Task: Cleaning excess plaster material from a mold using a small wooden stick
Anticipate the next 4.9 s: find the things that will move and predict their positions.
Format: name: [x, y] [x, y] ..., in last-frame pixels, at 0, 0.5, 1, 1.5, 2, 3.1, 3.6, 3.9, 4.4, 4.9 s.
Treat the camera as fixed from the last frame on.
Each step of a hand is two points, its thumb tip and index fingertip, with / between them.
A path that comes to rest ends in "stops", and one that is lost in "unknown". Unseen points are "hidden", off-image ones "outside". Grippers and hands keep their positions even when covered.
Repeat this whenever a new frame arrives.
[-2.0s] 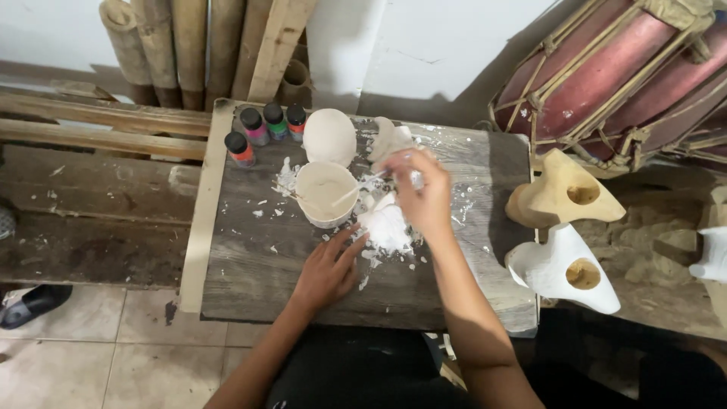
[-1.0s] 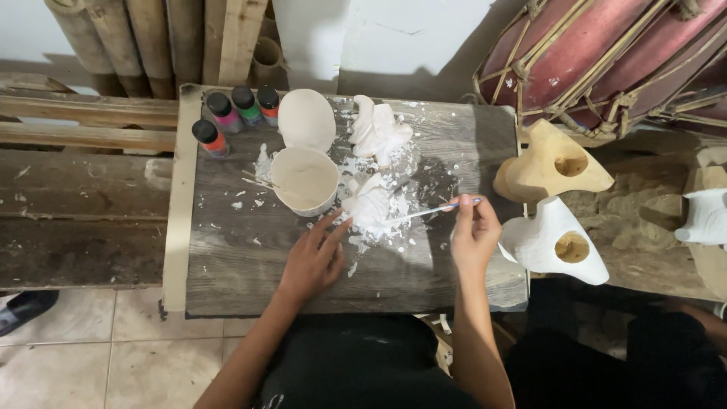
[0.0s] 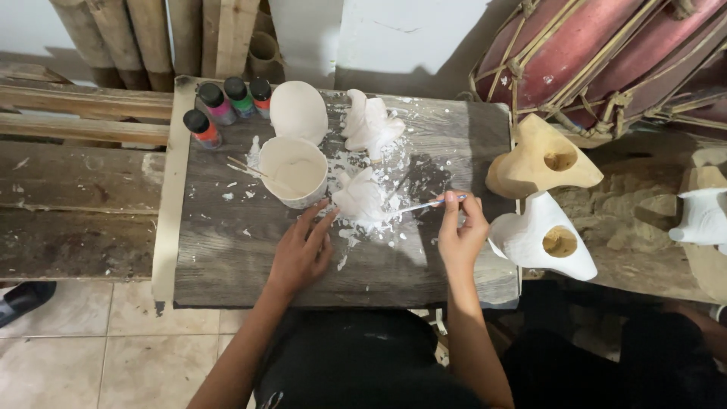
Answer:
thin brush-like stick: [427, 204] [426, 199] [423, 200] [421, 195] [417, 186] [417, 187] [409, 186] [421, 192] [321, 151] [352, 150]
right hand: [452, 192]/[439, 204] [448, 187]/[436, 198] [447, 187]/[435, 197] [442, 181]/[429, 193] [440, 171]/[428, 183] [439, 173]/[426, 184] [430, 171]/[418, 182] [443, 179]/[429, 190] [339, 132]/[336, 133] [285, 169]/[287, 173]

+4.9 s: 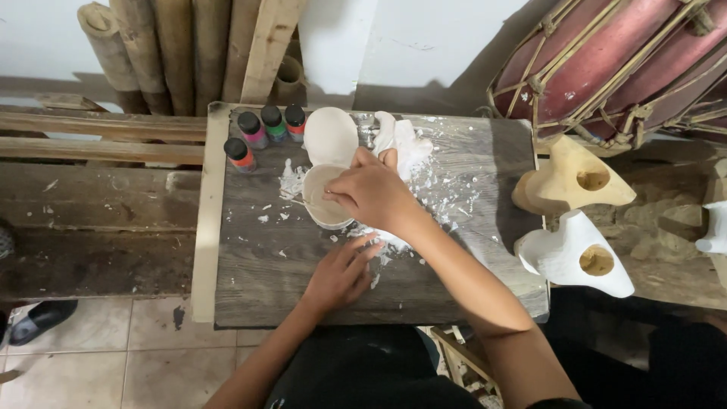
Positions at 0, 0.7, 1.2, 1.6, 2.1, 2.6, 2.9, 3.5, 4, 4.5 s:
thin brush-like stick: [403, 181] [436, 177] [446, 197] [448, 201] [456, 206] [454, 201] [450, 199] [447, 189] stops
left hand: [370, 265]/[387, 243] [365, 263]/[381, 241] [364, 260]/[380, 239] [364, 258]/[381, 238] [363, 258]/[380, 238] [365, 256]/[379, 234] stops
right hand: [330, 196]/[332, 200] [469, 151]/[456, 161] [477, 180]/[463, 188] [476, 188]/[462, 195] [483, 195]/[470, 203] [482, 190]/[467, 199] [477, 187]/[463, 197] [468, 177]/[453, 185] stops

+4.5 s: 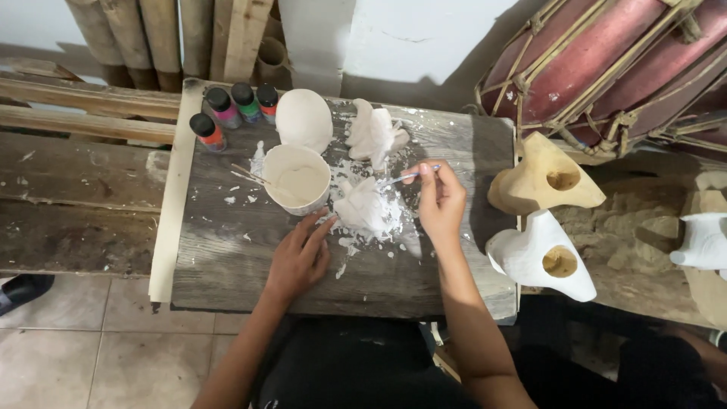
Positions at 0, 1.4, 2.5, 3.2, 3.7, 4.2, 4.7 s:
thin brush-like stick: [408, 176] [414, 202] [386, 202] [370, 198] [384, 206] [397, 207] [419, 214]
left hand: [323, 240]/[338, 217] [329, 246]/[343, 222] [328, 245]/[342, 222] [328, 246]/[342, 220] [333, 245]/[342, 215] [354, 237]/[343, 202] [360, 228]/[339, 197]
right hand: [426, 162]/[411, 172] [440, 194]/[424, 201] [413, 191]/[400, 200] [391, 187]/[379, 198] [406, 196]/[391, 204] [421, 200]/[406, 209] [446, 205]/[431, 212]

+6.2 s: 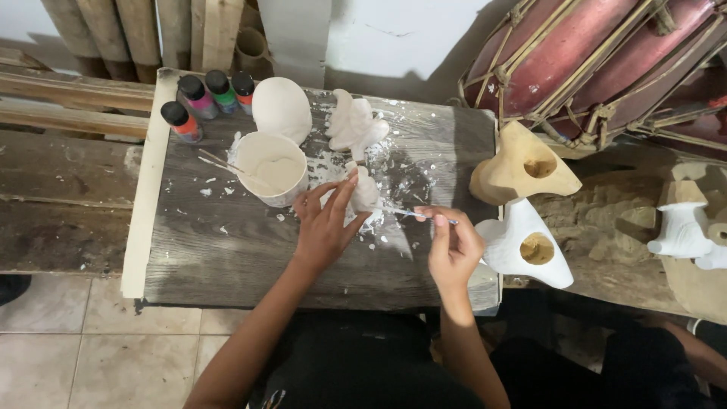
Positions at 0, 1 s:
small white plaster figure: [359, 191] [343, 196]
left hand: [367, 209]/[353, 177] [349, 225]/[312, 190]

